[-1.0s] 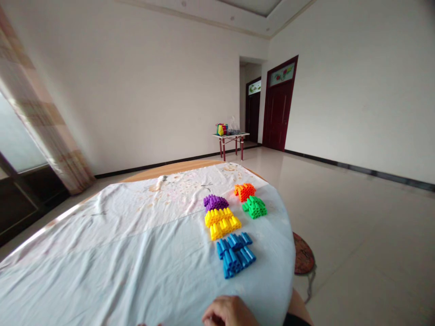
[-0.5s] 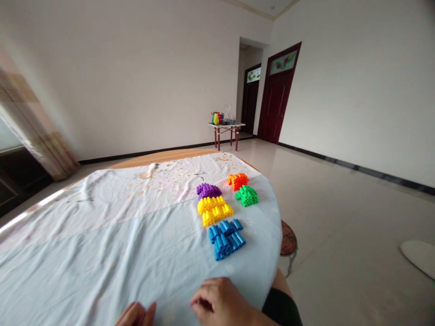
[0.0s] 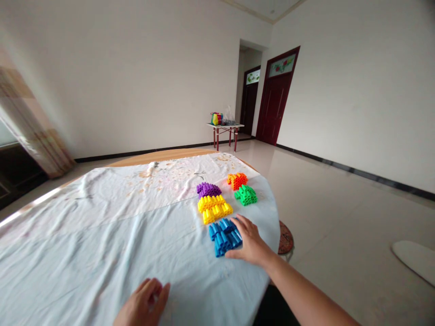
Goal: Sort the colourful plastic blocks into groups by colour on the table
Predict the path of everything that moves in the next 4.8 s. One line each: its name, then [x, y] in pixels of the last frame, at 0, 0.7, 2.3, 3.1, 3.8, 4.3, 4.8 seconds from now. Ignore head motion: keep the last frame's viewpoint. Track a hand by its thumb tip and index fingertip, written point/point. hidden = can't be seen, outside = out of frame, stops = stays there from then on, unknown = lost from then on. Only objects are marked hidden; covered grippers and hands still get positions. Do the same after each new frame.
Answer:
blue plastic blocks: [225, 236] [169, 228] [164, 241] stops
yellow plastic blocks: [215, 208] [215, 208] [215, 208] [215, 208] [215, 208] [215, 208] [199, 238]
orange plastic blocks: [237, 181] [237, 181] hidden [199, 204] [196, 207] [198, 212] [188, 211]
green plastic blocks: [245, 195] [245, 195] [245, 195] [245, 195] [218, 210] [222, 220] [222, 220]
right hand: [227, 257]/[231, 221] [176, 224]/[179, 207] unknown

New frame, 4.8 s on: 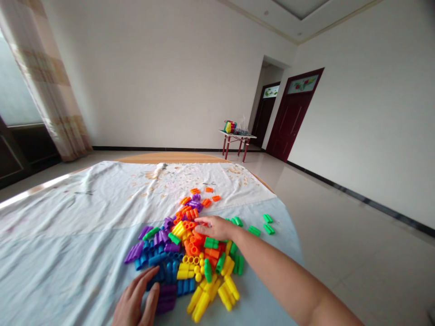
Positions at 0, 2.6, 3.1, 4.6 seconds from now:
purple plastic blocks: [158, 239] [149, 248] [136, 256] [136, 256]
orange plastic blocks: [194, 231] [197, 240] [197, 240] [185, 238]
green plastic blocks: [228, 246] [228, 246] [224, 238] [204, 232]
left hand: [155, 287]/[158, 270] [119, 273]/[123, 258] [122, 268]/[121, 253] outside
right hand: [196, 228]/[193, 219] [190, 210]/[194, 212] [218, 222]/[221, 212] [202, 218]/[206, 214]

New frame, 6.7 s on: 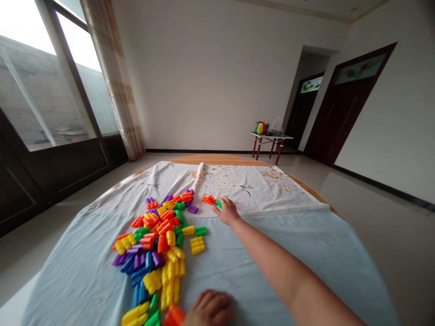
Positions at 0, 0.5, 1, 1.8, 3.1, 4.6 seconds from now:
blue plastic blocks: [139, 272] [140, 271] [127, 282] [123, 269] [133, 270] [164, 270]
yellow plastic blocks: [167, 273] [167, 271] [159, 265] [160, 268] [191, 249] [185, 261]
purple plastic blocks: [135, 255] [135, 255] [135, 255] [135, 255] [135, 255] [124, 261]
orange plastic blocks: [158, 228] [159, 228] [157, 228] [157, 228] [168, 222] [159, 224]
green plastic blocks: [180, 222] [179, 225] [185, 231] [196, 224] stops
right hand: [213, 208]/[217, 200] [174, 219]/[182, 207] [193, 260]/[192, 238] [225, 268]/[220, 263] [228, 264]/[221, 266] [226, 263]/[220, 263]

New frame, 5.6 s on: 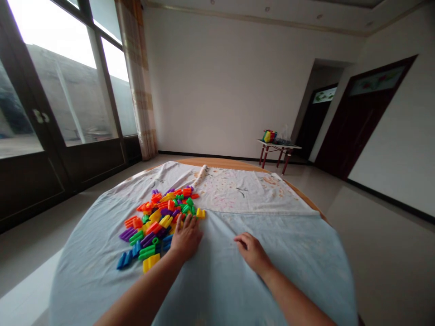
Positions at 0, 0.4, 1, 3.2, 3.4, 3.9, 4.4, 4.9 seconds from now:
yellow plastic blocks: [162, 226] [183, 228] stops
pale blue and white tablecloth: [207, 232] [208, 224] [210, 222] [210, 224] [211, 223] [211, 221] [209, 225] [209, 227]
left hand: [202, 233]/[202, 224] [229, 262]/[229, 242] [239, 285]/[246, 262] [237, 270]/[238, 252] [236, 272]/[239, 249] [242, 269]/[242, 247] [245, 275]/[244, 250] [228, 264]/[228, 275]
right hand: [240, 242]/[234, 242] [274, 234]/[279, 225] [291, 234]/[296, 227] [256, 203]/[262, 199] [261, 215]/[267, 209] [271, 224]/[277, 216] [284, 233]/[290, 226] [241, 237]/[237, 238]

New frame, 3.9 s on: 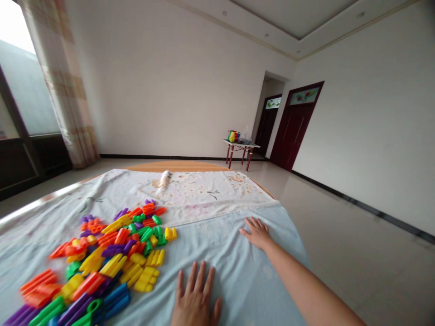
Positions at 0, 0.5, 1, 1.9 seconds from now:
pale blue and white tablecloth: [175, 244] [174, 249] [173, 255] [173, 255]
left hand: [217, 299]/[215, 268] [221, 309]/[218, 273] [199, 307]/[200, 319] [200, 316]/[199, 318]
right hand: [243, 229]/[247, 219] [256, 236]/[259, 227] [214, 257]/[209, 259] [215, 259]/[211, 260]

